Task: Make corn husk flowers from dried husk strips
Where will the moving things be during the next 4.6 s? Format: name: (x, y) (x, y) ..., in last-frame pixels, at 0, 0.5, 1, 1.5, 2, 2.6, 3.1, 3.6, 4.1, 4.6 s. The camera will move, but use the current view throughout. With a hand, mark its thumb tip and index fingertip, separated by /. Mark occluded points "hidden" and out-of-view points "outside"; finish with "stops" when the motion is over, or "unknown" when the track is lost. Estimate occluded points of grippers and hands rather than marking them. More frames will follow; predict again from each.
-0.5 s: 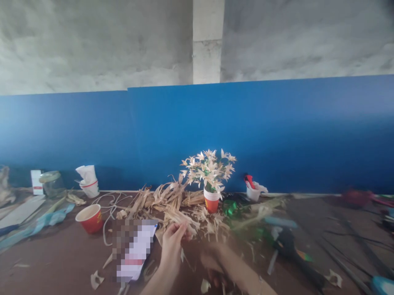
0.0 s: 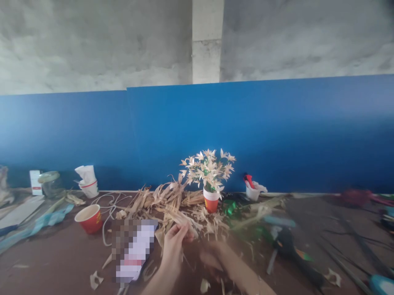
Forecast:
right hand: (195, 244)/(197, 256) (201, 260)/(201, 261) (203, 254)/(201, 261) (202, 258)/(201, 261) (200, 265)/(199, 260) (201, 267)/(201, 263) (200, 263)/(200, 262) (202, 266)/(204, 271) (204, 270)/(206, 273) (203, 270)/(204, 274)

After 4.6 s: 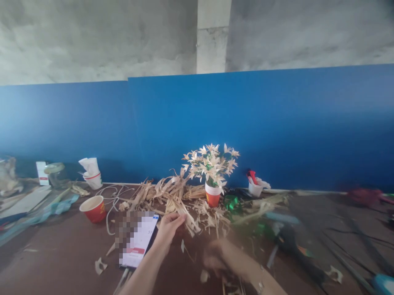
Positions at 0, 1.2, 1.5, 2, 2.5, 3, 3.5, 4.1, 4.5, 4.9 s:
left hand: (187, 215)/(184, 224) (187, 216)/(185, 220) (186, 215)/(184, 220) (188, 215)/(184, 220) (188, 216)/(184, 219) (185, 213)/(182, 214) (187, 216)/(185, 218) (190, 219)/(188, 223) (191, 220)/(188, 223) (187, 215)/(184, 219)
right hand: (204, 261)/(205, 265) (204, 255)/(205, 258) (204, 255)/(205, 258) (203, 248)/(205, 257) (202, 250)/(202, 256) (206, 248)/(207, 257) (208, 252)/(208, 260) (207, 254)/(208, 262) (207, 255)/(209, 263) (207, 250)/(207, 253)

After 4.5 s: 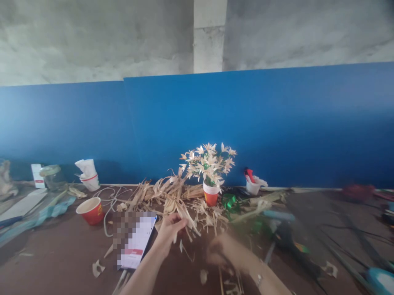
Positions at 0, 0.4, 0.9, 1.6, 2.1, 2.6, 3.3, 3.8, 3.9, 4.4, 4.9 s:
dried corn husk strip: (187, 219) (182, 213) (179, 216) (185, 218) (185, 217) (185, 217) (184, 217) (187, 221) (187, 221) (194, 228) (194, 226)
metal scissors: (211, 244) (210, 241) (203, 242) (199, 233) (198, 232) (199, 232) (199, 233) (201, 229) (201, 229) (206, 226) (209, 221)
right hand: (205, 254)/(208, 262) (205, 249)/(206, 252) (194, 253)/(197, 255) (191, 244)/(194, 247) (190, 242)/(195, 246) (191, 243)/(195, 245) (191, 242)/(195, 246) (193, 238)/(197, 242) (192, 239)/(199, 244) (206, 226)/(203, 244) (201, 231)/(206, 236)

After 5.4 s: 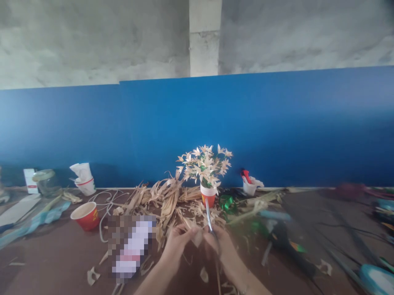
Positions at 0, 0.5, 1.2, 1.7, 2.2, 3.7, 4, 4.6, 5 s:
dried corn husk strip: (192, 229) (182, 222) (184, 224) (184, 224) (184, 224) (182, 224) (182, 223) (181, 225) (180, 226)
metal scissors: (210, 224) (204, 241) (197, 241) (197, 242) (197, 241) (196, 242) (195, 241) (195, 242) (198, 245)
left hand: (196, 228)/(198, 232) (183, 216)/(185, 221) (186, 218)/(187, 223) (184, 216)/(186, 219) (183, 216)/(183, 214) (178, 216)/(180, 221) (178, 216)/(179, 221) (180, 215)/(181, 220) (183, 216)/(181, 225)
right hand: (201, 232)/(205, 237) (196, 242)/(196, 247) (192, 249)/(193, 256) (191, 249)/(192, 254) (190, 253)/(192, 256) (188, 250)/(188, 255) (188, 251)/(190, 257) (189, 252)/(193, 258) (193, 256)/(196, 261)

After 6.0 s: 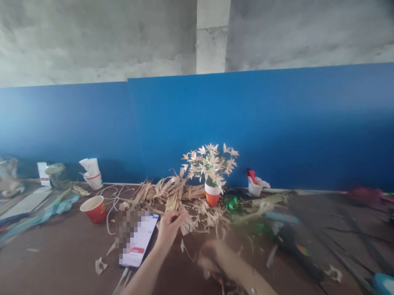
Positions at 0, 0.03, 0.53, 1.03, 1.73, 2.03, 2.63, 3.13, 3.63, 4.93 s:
right hand: (197, 262)/(200, 262) (197, 262)/(200, 262) (196, 257)/(201, 261) (197, 248)/(200, 259) (190, 256)/(195, 258) (190, 250)/(195, 258) (202, 254)/(205, 258) (203, 252)/(208, 261) (203, 259)/(206, 262) (204, 244)/(208, 262)

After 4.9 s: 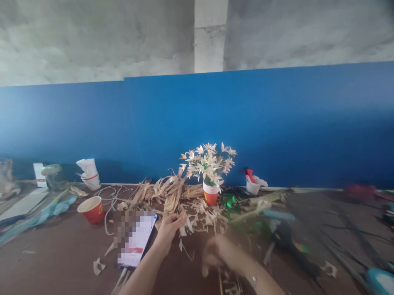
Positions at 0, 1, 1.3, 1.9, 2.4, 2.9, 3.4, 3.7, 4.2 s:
dried corn husk strip: (184, 224) (194, 224) (182, 213) (190, 219) stops
metal scissors: (207, 244) (215, 219) (207, 240) stops
left hand: (186, 216)/(182, 225) (196, 221)/(196, 228) (183, 212)/(181, 215) (190, 217)/(189, 223) stops
right hand: (202, 243)/(206, 261) (204, 228)/(207, 227) (199, 243)/(202, 249) (197, 244)/(199, 250) (198, 245)/(199, 249) (198, 243)/(199, 248) (199, 242)/(202, 251) (202, 236)/(202, 251) (201, 240)/(202, 251)

